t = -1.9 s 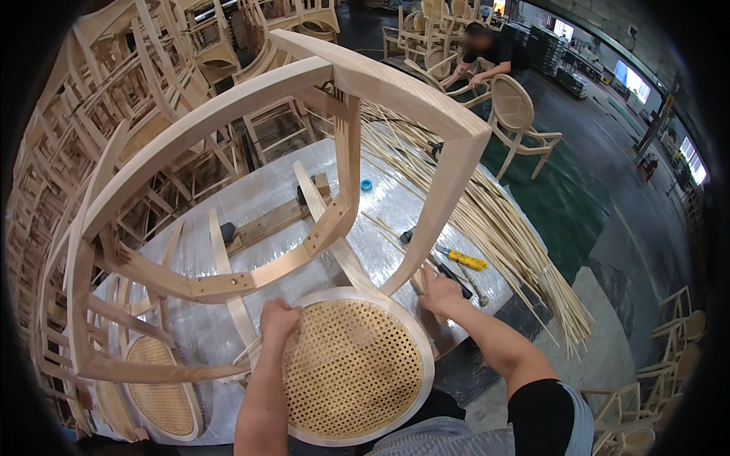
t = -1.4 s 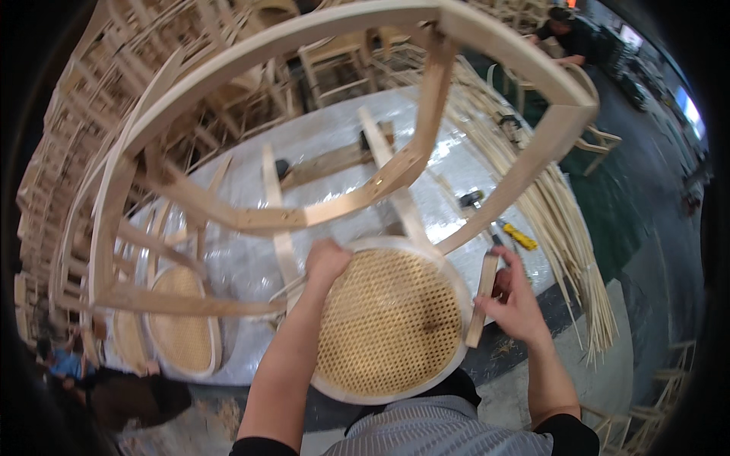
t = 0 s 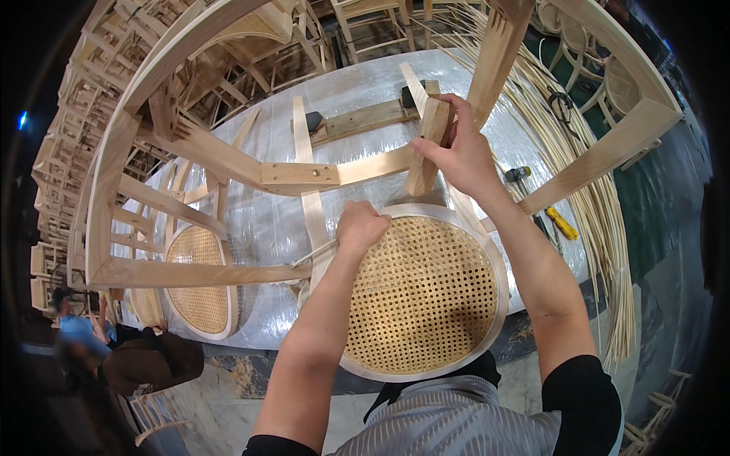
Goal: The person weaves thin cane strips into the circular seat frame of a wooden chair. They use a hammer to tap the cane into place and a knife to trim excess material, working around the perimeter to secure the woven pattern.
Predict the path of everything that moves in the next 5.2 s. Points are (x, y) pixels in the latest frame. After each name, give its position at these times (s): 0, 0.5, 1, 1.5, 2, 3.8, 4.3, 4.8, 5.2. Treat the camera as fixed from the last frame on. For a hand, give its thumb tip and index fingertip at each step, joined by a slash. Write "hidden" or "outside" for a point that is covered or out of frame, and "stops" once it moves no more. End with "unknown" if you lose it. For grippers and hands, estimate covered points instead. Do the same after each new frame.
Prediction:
small wooden block: (428, 146) (436, 139) (389, 154) (362, 172) (361, 174) (371, 184) stops
yellow utility knife: (559, 221) (559, 221) (559, 221) (559, 221) (559, 221) (407, 242) (408, 241) (409, 241) (403, 238)
right hand: (416, 143)/(445, 99) (422, 133)/(453, 92) (372, 149)/(396, 115) (358, 190)/(371, 164) (356, 191)/(371, 151) (405, 254)/(415, 250) stops

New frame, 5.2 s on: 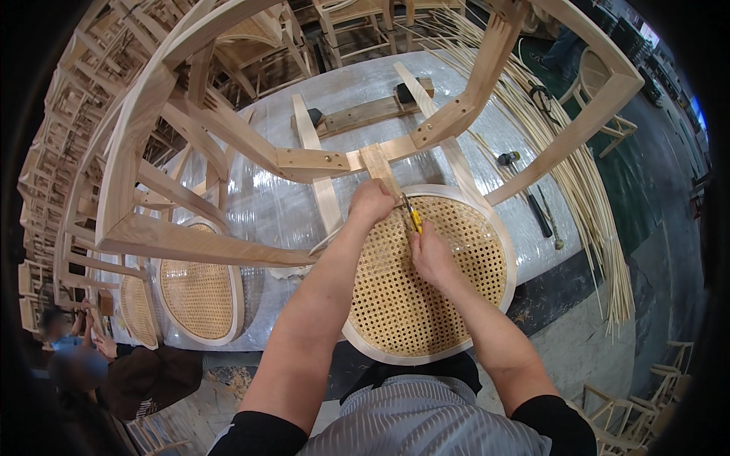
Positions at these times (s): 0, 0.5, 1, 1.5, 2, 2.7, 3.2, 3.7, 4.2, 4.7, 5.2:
yellow utility knife: (415, 219) (420, 221) (422, 221) (426, 218) (423, 219) (425, 219) (422, 222) (431, 221) (429, 221) (437, 231) (540, 287)
short thin cane strip: (328, 239) (338, 241) (342, 241) (344, 242) (344, 241) (344, 239) (344, 242) (353, 238) (353, 240) (341, 243) (341, 246)
left hand: (397, 200)/(389, 198) (402, 201)/(394, 199) (400, 201)/(396, 200) (402, 200)/(398, 200) (401, 200)/(397, 199) (401, 200)/(399, 198) (398, 201)/(396, 200) (402, 198)/(402, 197) (400, 199)/(400, 200) (396, 197)/(390, 195) (400, 194)/(366, 175)
right hand: (415, 234)/(423, 233) (418, 237)/(427, 236) (422, 236)/(431, 234) (427, 236)/(435, 234) (425, 238)/(434, 237) (425, 236)/(434, 235) (420, 236)/(430, 235) (425, 239)/(436, 236) (422, 235)/(432, 230) (435, 247)/(443, 239) (532, 294)/(537, 287)

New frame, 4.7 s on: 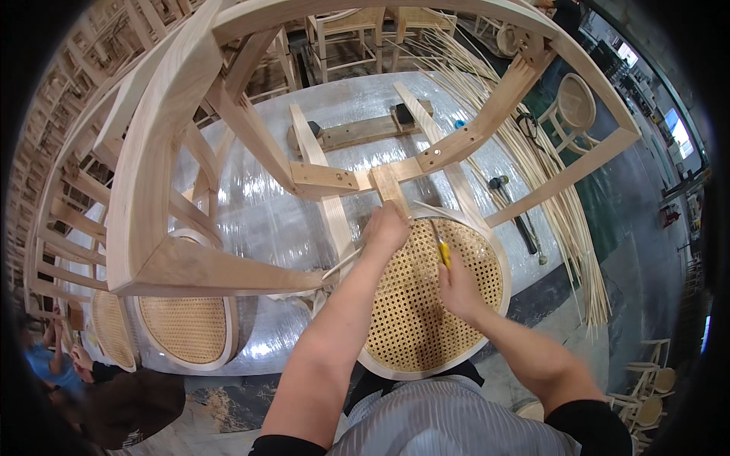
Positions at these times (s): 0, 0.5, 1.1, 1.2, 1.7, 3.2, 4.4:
small wooden block: (389, 189) (386, 191) (541, 258) (528, 240) (513, 188) (519, 184) (519, 184)
yellow utility knife: (444, 252) (532, 300) (549, 227) stops
short thin cane strip: (344, 262) (340, 267) (524, 279) hidden hidden hidden hidden
left hand: (402, 217)/(394, 215) (406, 215)/(372, 194) (541, 280)/(528, 271) (529, 252)/(513, 250) (519, 192)/(496, 191) (436, 244)/(430, 208) (441, 252)/(428, 220)
right hand: (442, 267)/(448, 260) (525, 307)/(528, 300) (577, 214)/(570, 209) (630, 210)/(624, 207) (695, 230)/(695, 229) (448, 213)/(446, 208) (450, 221)/(444, 215)

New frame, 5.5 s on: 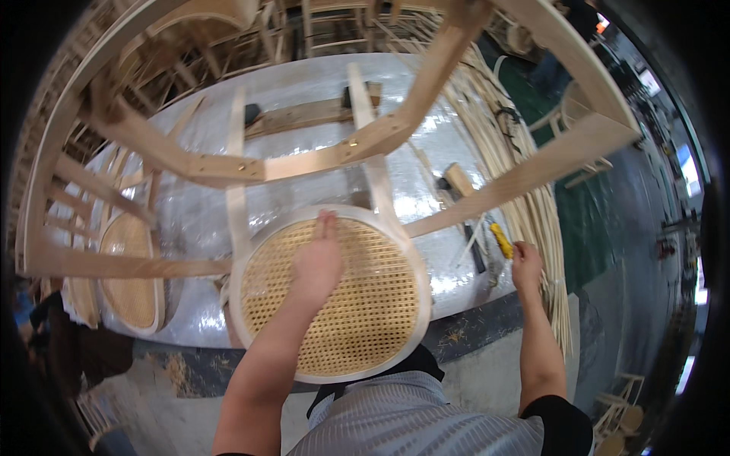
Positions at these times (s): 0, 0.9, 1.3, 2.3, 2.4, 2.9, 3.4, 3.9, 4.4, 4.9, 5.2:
black-handled mallet: (465, 228) (465, 228) (464, 221) (493, 252) (491, 277) (365, 209) (365, 207) (367, 207) (382, 203) (396, 204) (383, 219)
left hand: (322, 254)/(324, 212) (338, 237)/(327, 203) (337, 242)/(325, 208) (341, 242)/(331, 207) (340, 243)/(330, 208) (350, 234)/(337, 206) (345, 238)/(330, 209) (348, 240)/(333, 210) (321, 235)/(310, 200) (314, 234)/(286, 198) (316, 238)/(289, 199)
right hand: (512, 245)/(512, 242) (475, 191)/(482, 170) (472, 253)/(479, 238) (501, 284)/(501, 285) (502, 307)/(502, 304) (408, 238)/(397, 219) (405, 240)/(394, 220) (405, 238)/(395, 218) (419, 243)/(412, 221) (429, 246)/(422, 223) (422, 250)/(413, 228)

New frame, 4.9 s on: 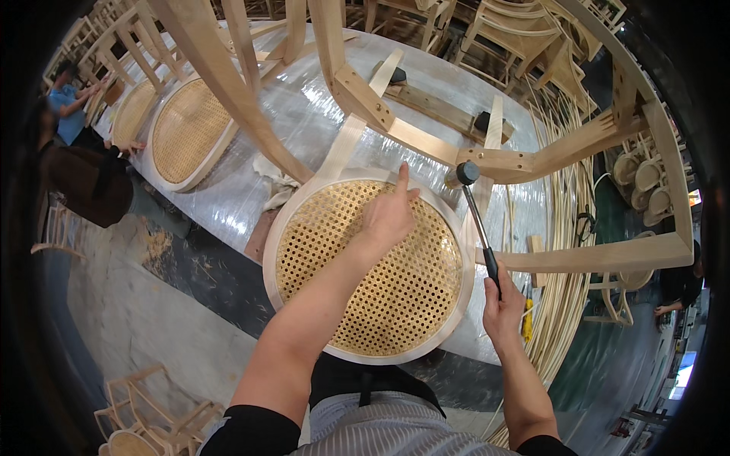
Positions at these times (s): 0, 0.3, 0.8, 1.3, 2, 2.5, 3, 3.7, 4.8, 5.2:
black-handled mallet: (481, 230) (463, 235) (467, 241) (479, 283) (466, 292) (466, 291) (462, 295) (460, 265) (443, 251) (451, 245)
left hand: (402, 207)/(400, 162) (400, 212)/(401, 165) (401, 218)/(411, 178) (421, 236)/(447, 213) (429, 242)/(450, 227) (428, 243)/(451, 227) (427, 237)/(446, 224) (420, 207)/(442, 179) (422, 192)/(410, 189) (415, 180)/(412, 188)
right hand: (487, 281)/(495, 258) (480, 280)/(485, 258) (483, 285)/(488, 263) (477, 324)/(484, 310) (456, 329)/(466, 316) (454, 335)/(470, 319) (454, 333)/(469, 317) (451, 310)/(462, 293) (443, 291)/(455, 272) (444, 288)/(458, 268)

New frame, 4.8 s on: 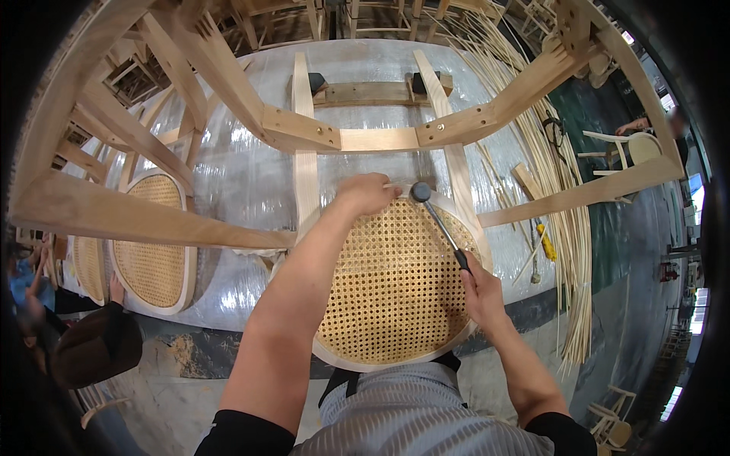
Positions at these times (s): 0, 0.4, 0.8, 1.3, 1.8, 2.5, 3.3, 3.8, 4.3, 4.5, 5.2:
black-handled mallet: (446, 233) (451, 225) (430, 230) (435, 229) (463, 232) (442, 216) (454, 226) (484, 238) (494, 238) (486, 241) (496, 260)
left hand: (397, 188)/(382, 187) (383, 179)/(382, 185) (371, 175)/(378, 174) (370, 174)/(376, 169) (382, 177)/(383, 180) (374, 175)/(373, 178) (394, 194)/(379, 184) (397, 190)/(379, 185) stops
right hand: (465, 268)/(467, 246) (466, 267)/(469, 244) (455, 266)/(455, 244) (455, 264)/(456, 241) (467, 266)/(469, 243) (464, 257)/(465, 233) (467, 261)/(470, 239) (488, 269)/(490, 247) (501, 278)/(505, 256) (504, 282)/(507, 261) (510, 296)/(514, 275)

